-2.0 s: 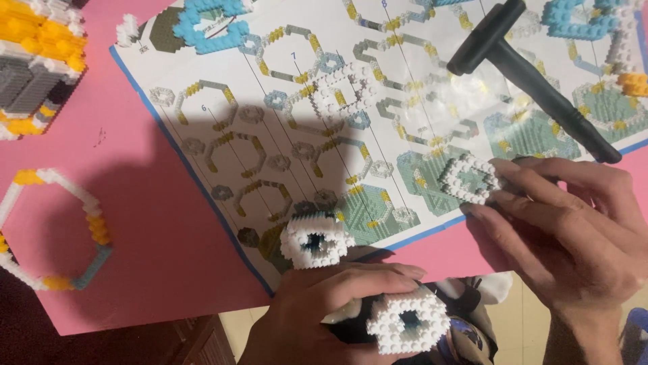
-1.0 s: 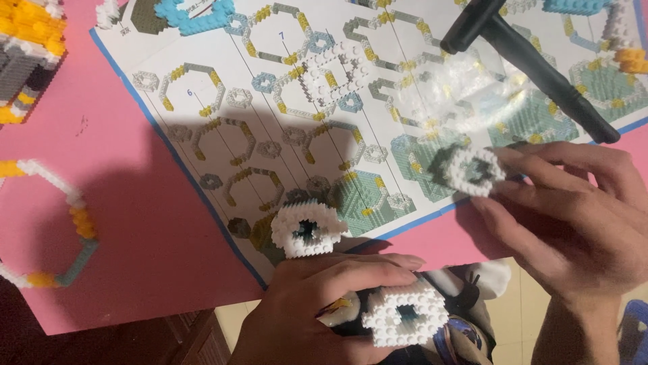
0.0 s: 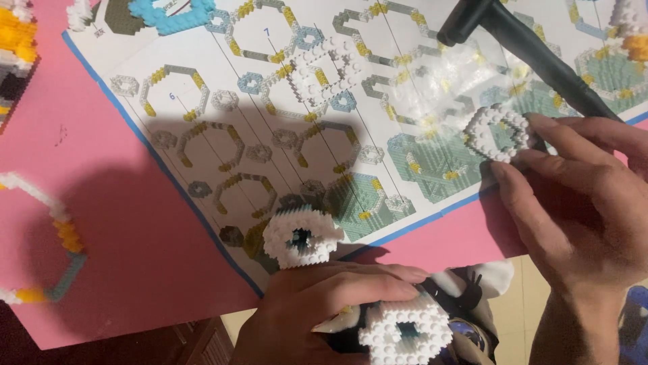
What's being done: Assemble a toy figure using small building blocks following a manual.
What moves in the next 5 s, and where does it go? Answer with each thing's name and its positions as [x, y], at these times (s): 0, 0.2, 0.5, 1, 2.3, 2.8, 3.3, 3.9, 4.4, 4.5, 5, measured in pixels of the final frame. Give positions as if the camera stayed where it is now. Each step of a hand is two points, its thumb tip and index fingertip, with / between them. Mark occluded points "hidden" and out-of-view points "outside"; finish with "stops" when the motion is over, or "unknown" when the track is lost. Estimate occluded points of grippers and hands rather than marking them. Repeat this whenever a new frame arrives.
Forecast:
white and blue block tube: [406, 330] [406, 325] [403, 328] [408, 331] [413, 315] [410, 313] [410, 316] [417, 317] stops
small white block ring: [498, 132] [499, 129] [501, 128] [516, 125] stops
left hand: [397, 360]/[403, 292] [398, 351]/[409, 292] [393, 356]/[410, 303] [395, 355]/[411, 303] outside/[414, 294] [408, 364]/[419, 279] outside/[424, 285] outside/[425, 286] stops
right hand: [499, 172]/[535, 160] [503, 170]/[538, 160] [500, 171]/[539, 160] [503, 172]/[533, 163] [505, 165]/[536, 154] [505, 163]/[537, 151] [506, 162]/[540, 150] stops

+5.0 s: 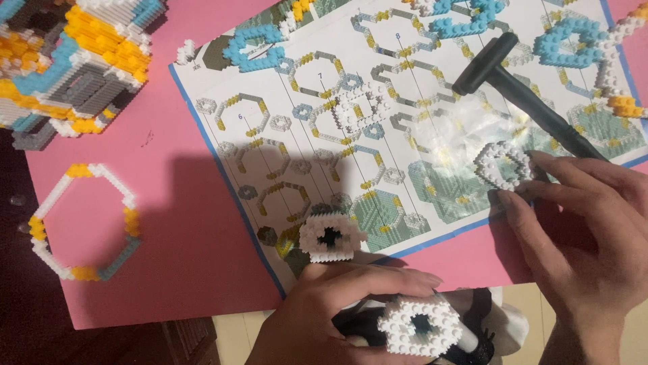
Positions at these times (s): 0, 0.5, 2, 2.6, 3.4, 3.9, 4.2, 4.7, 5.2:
white and blue block tube: [420, 324] [421, 325] [400, 336] [415, 334] [416, 337] [418, 338] [413, 356] outside outside
left hand: outside/[428, 299] outside/[429, 307] [387, 362]/[411, 316] outside/[413, 308] outside/[426, 317] outside/[427, 319] outside/[421, 336] outside/[409, 322] outside/[374, 357]
right hand: [508, 203]/[536, 192] [508, 201]/[536, 191] [508, 197]/[535, 189] [511, 196]/[537, 189] [512, 199]/[541, 190] [515, 198]/[542, 191] [512, 200]/[537, 190] [509, 201]/[551, 181] [515, 202]/[549, 193]

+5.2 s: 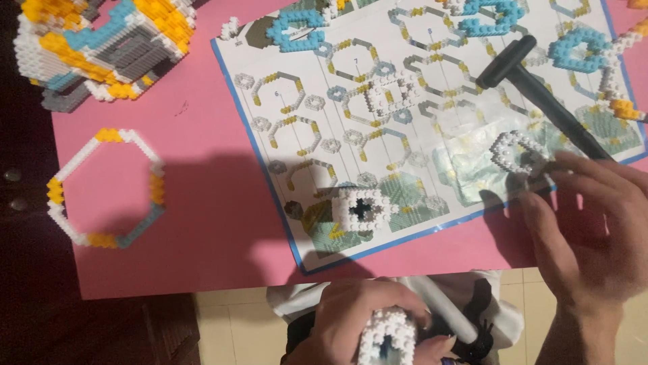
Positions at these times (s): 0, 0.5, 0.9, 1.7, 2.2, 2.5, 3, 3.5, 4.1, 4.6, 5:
white and blue block tube: [388, 340] [279, 327] [256, 281] [305, 237] [352, 241] [353, 231] [349, 221] [348, 222] [349, 226] [340, 222] [332, 206]
white and blue block tube: [361, 209] [361, 209] [365, 207] [392, 224] [526, 214] [526, 203] [530, 198] [527, 203] [525, 210] [526, 209] [520, 210]
left hand: [444, 343]/[409, 317] [331, 333]/[274, 288] [257, 271]/[251, 249] [348, 257]/[309, 207] [382, 258]/[345, 208] [386, 243]/[347, 204] [365, 243]/[344, 191] [362, 248]/[345, 190] [352, 247]/[347, 195] [342, 248]/[346, 182] [343, 240]/[313, 157]
right hand: [526, 193]/[559, 181] [344, 264]/[411, 183] [334, 227]/[365, 178] [364, 250]/[383, 183] [479, 229]/[550, 178] [477, 211]/[551, 166] [485, 208]/[558, 157] [486, 210]/[541, 159] [484, 214]/[545, 163] [483, 212]/[539, 163] [481, 216]/[529, 165]

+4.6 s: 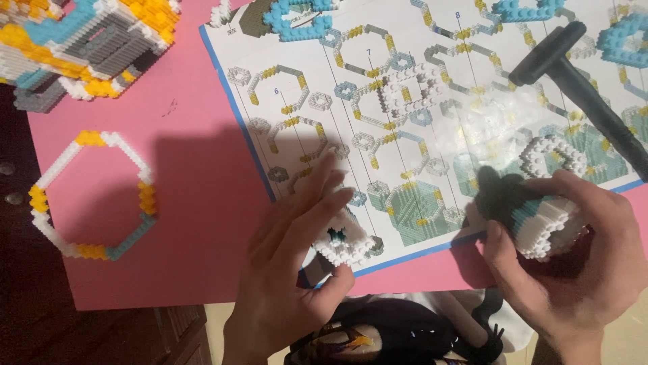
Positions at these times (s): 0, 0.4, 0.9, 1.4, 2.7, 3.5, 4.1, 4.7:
white and blue block tube: [341, 238] [332, 222] [338, 213] [343, 218] [335, 225] stops
white and blue block tube: [545, 226] [538, 226] [539, 223] [542, 227] [598, 207] [566, 225] [559, 226] [549, 229]
left hand: [343, 264]/[349, 197] [344, 256]/[313, 169] [336, 250]/[336, 183] [354, 237]/[327, 192] [370, 237]/[334, 193] [367, 241]/[346, 195] [364, 245]/[345, 184] [358, 243]/[344, 184]
right hand: [496, 226]/[565, 178] [494, 231]/[552, 179] [492, 229]/[574, 172] [498, 245]/[587, 184] [561, 232]/[617, 183] [539, 248]/[583, 201] [535, 252]/[573, 200] [525, 260]/[560, 207]

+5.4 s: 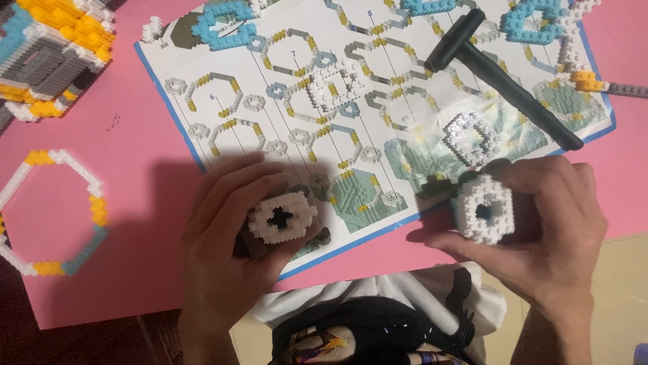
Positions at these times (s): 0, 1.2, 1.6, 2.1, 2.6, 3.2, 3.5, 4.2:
white and blue block tube: [281, 218] [273, 216] [312, 262] [320, 347] [360, 332] [370, 285] [390, 278] [415, 237]
white and blue block tube: [483, 209] [416, 194] [432, 207] [409, 254] [365, 249] [329, 223] [346, 223] [325, 246]
left hand: [315, 232]/[283, 182] [303, 232]/[275, 189] [343, 269]/[306, 230] outside/[327, 304] [391, 354]/[367, 298] [386, 269]/[357, 254] [392, 267]/[376, 252] [340, 274]/[290, 299]
right hand: [431, 240]/[493, 185] [442, 249]/[445, 178] [423, 246]/[480, 167] [352, 280]/[416, 229] [357, 273]/[387, 228] [338, 354]/[407, 267] [349, 307]/[402, 241] [425, 274]/[426, 214]

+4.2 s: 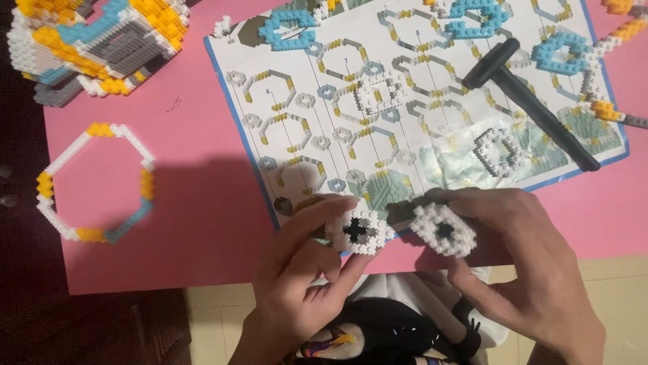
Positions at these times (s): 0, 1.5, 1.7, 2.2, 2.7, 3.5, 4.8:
white and blue block tube: [443, 230] [470, 220] [481, 220] [603, 230] [600, 249] [507, 283] [448, 319]
white and blue block tube: [357, 230] [326, 218] [327, 218] [328, 220] [323, 224] stops
left hand: [371, 257]/[325, 274] [351, 230]/[337, 193] [349, 232]/[335, 189] [354, 237]/[339, 183] [376, 275]/[345, 168] [394, 355]/[390, 348] [476, 336]/[448, 283]
right hand: [450, 267]/[457, 209] [442, 250]/[462, 197] [455, 247]/[481, 195] [548, 246]/[588, 196] [550, 267]/[580, 206] [481, 307]/[512, 252] [475, 344]/[471, 329]

